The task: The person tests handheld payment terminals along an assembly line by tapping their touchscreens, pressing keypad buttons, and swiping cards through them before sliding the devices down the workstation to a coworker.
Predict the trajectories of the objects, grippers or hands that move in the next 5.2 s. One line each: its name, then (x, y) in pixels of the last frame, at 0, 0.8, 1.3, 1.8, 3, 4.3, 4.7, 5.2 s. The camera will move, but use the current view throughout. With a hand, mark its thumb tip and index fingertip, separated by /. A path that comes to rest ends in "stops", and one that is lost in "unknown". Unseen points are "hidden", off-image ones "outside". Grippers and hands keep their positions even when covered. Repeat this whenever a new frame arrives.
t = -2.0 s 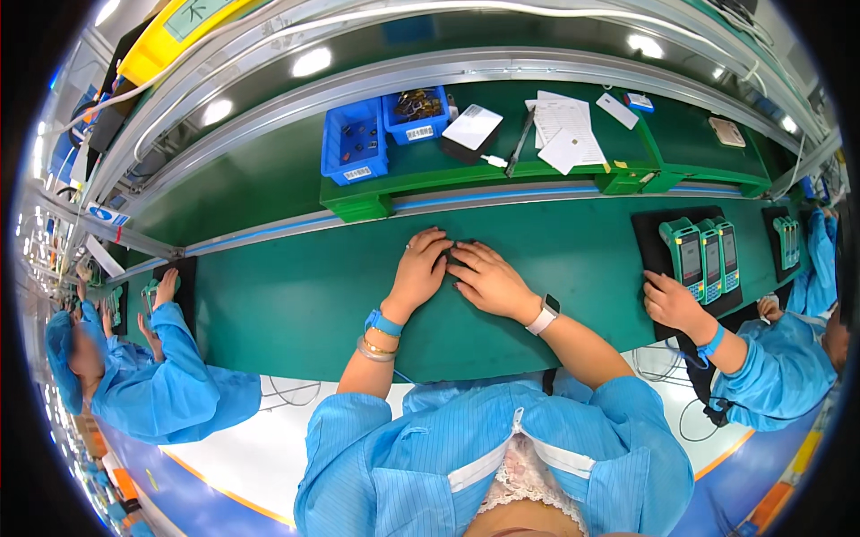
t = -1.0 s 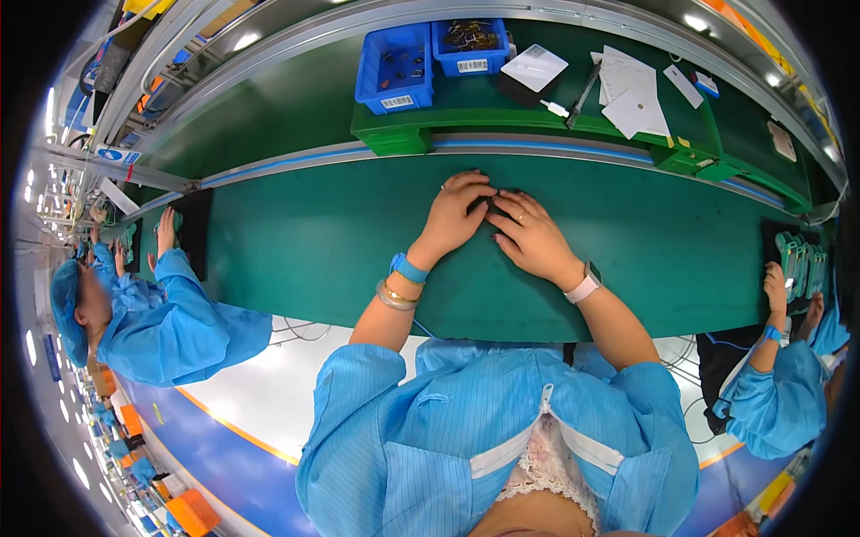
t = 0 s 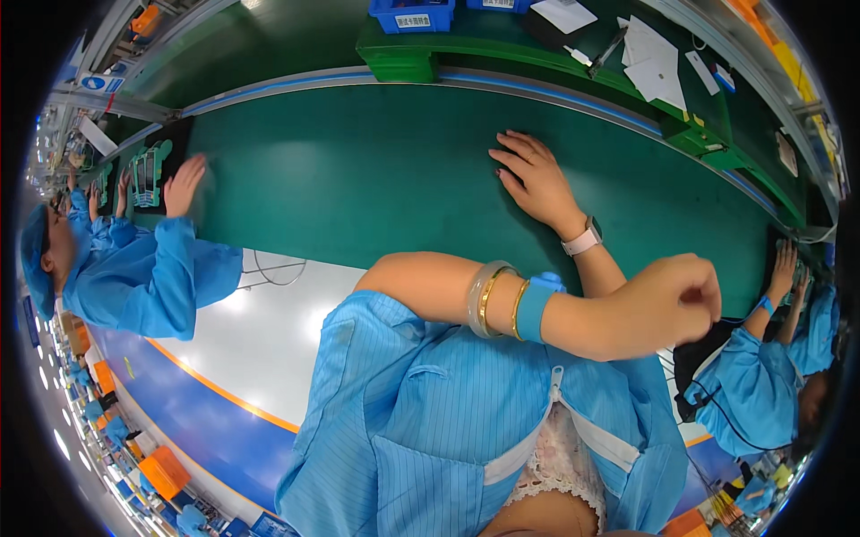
black mat: (164, 164) (164, 164) (164, 164) (239, 176) (560, 201) (549, 200) stops
green payment terminal: (137, 177) (137, 177) (137, 177) (165, 191) (526, 184) (512, 183) (505, 187) (505, 187)
green payment terminal: (146, 176) (146, 176) (146, 176) (199, 185) (576, 208) (565, 196) stops
green payment terminal: (159, 173) (159, 173) (159, 173) (226, 185) (633, 219) (620, 206) stops
left hand: (700, 332)/(712, 316) (587, 337)/(606, 325) (284, 206)/(260, 204) (285, 229)/(265, 217) (509, 270)/(495, 191) (486, 201)/(453, 148) (480, 197)/(449, 148) (487, 208)/(454, 149)
right hand: (502, 173)/(494, 154) (504, 174)/(495, 154) (504, 176)/(497, 157) (506, 173)/(497, 153) (598, 271)/(653, 223) (586, 249)/(608, 224) (556, 245)/(574, 215) (608, 240)/(640, 214)

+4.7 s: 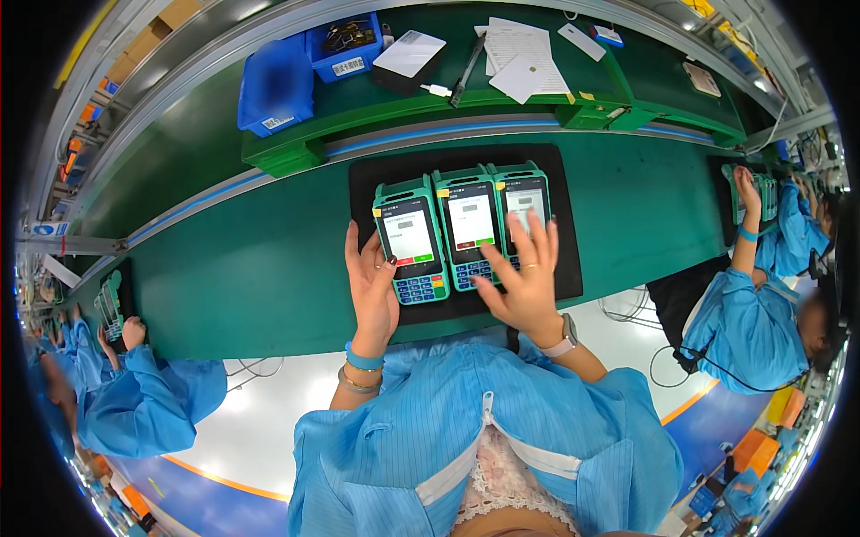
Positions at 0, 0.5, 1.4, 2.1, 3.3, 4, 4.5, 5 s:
white chip card: (519, 79) (519, 79) (519, 79) (519, 79) (507, 93) (519, 310) (519, 295) (528, 299)
right hand: (480, 278)/(486, 245) (533, 252)/(555, 215) (501, 294)/(499, 265) (501, 292)/(496, 266) (517, 122)/(518, 89) (528, 340)/(515, 330) (528, 316)/(513, 307) (541, 265)/(544, 241)

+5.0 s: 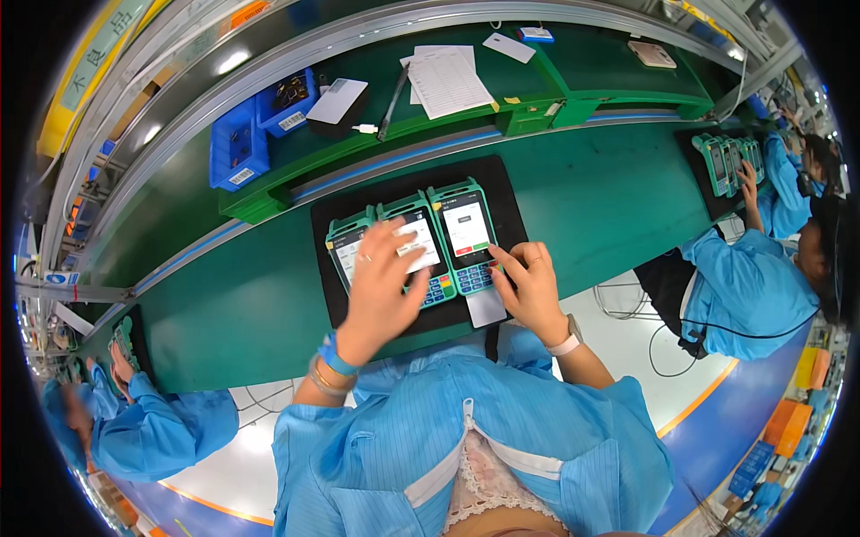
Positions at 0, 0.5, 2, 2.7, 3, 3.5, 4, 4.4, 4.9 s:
black mat: (419, 250) (419, 250) (419, 250) (419, 250) (419, 250) (419, 250) (419, 250) (423, 247) (710, 243)
green payment terminal: (349, 252) (349, 252) (349, 252) (349, 252) (349, 252) (349, 252) (349, 252) (367, 270) (665, 218)
green payment terminal: (419, 247) (419, 247) (419, 247) (419, 247) (419, 247) (419, 247) (419, 247) (420, 253) (681, 205)
green payment terminal: (466, 236) (466, 236) (466, 236) (466, 236) (466, 236) (466, 236) (466, 236) (475, 230) (777, 254)
white chip card: (485, 307) (507, 312) (457, 101) (446, 99) stops
left hand: (422, 269)/(422, 251) (491, 308)/(496, 291) (451, 300)/(458, 281) (364, 300)/(353, 289) (373, 305)/(363, 292) (386, 290)/(374, 277) (324, 289)/(311, 279) (336, 300)/(332, 284) (488, 247)/(500, 217)
right hand: (495, 273)/(493, 250) (515, 319)/(510, 332) (485, 114)/(476, 135) (422, 275)/(413, 251) (469, 249)/(465, 228) (442, 263)/(434, 244) (482, 236)/(480, 218) (490, 230)/(494, 214) (474, 277)/(479, 264)

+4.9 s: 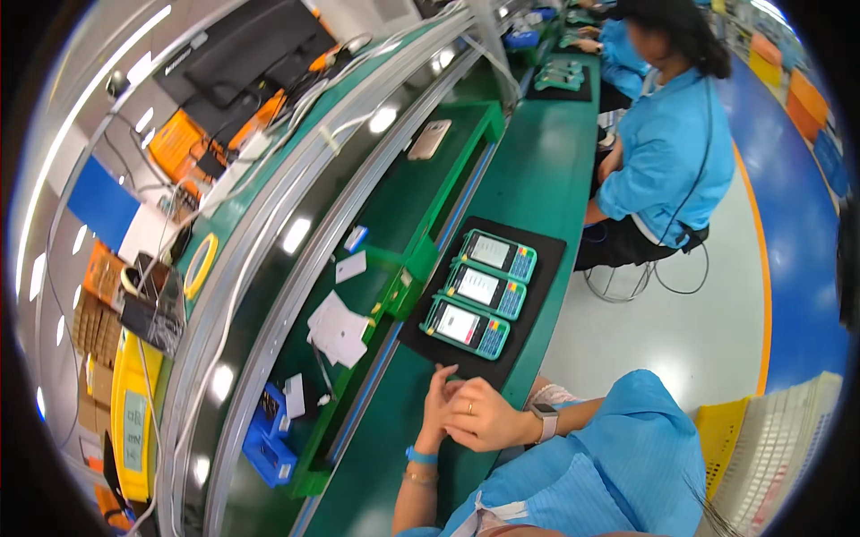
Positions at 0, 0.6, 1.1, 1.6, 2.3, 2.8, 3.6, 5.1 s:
left hand: (464, 393)/(453, 368) (431, 399)/(433, 390) (395, 411)/(397, 404) (390, 407)/(392, 399) (390, 409)/(392, 400) (391, 412)/(393, 403) (390, 410)/(392, 402) (396, 404)/(398, 396)
right hand: (449, 430)/(440, 423) (406, 478)/(393, 470) (394, 490)/(382, 485) (392, 488)/(381, 485) (392, 488)/(381, 485) (392, 488)/(382, 487) (391, 487)/(381, 484) (396, 483)/(381, 477)

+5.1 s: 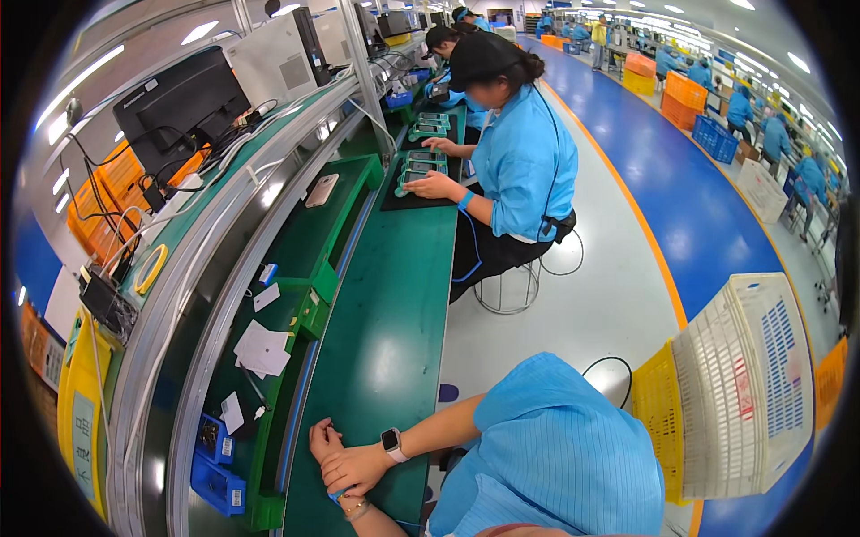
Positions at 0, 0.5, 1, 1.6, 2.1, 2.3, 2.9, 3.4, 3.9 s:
right hand: (350, 496)/(333, 492) (349, 494)/(332, 491) (348, 494)/(332, 490) (350, 493)/(331, 490) (350, 494)/(333, 491) (350, 494)/(333, 490) (351, 495)/(332, 492) (353, 495)/(334, 491) (409, 478)/(369, 500)

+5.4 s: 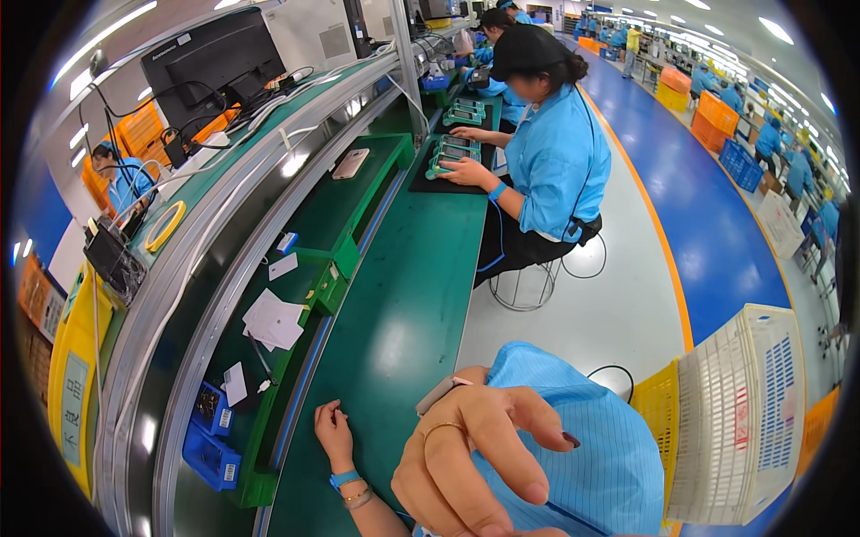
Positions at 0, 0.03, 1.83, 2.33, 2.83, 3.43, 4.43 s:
right hand: (564, 456)/(541, 503) (565, 455)/(542, 503) (548, 446)/(524, 501) (522, 453)/(492, 495) outside (335, 440)/(328, 442) (326, 437)/(317, 432)

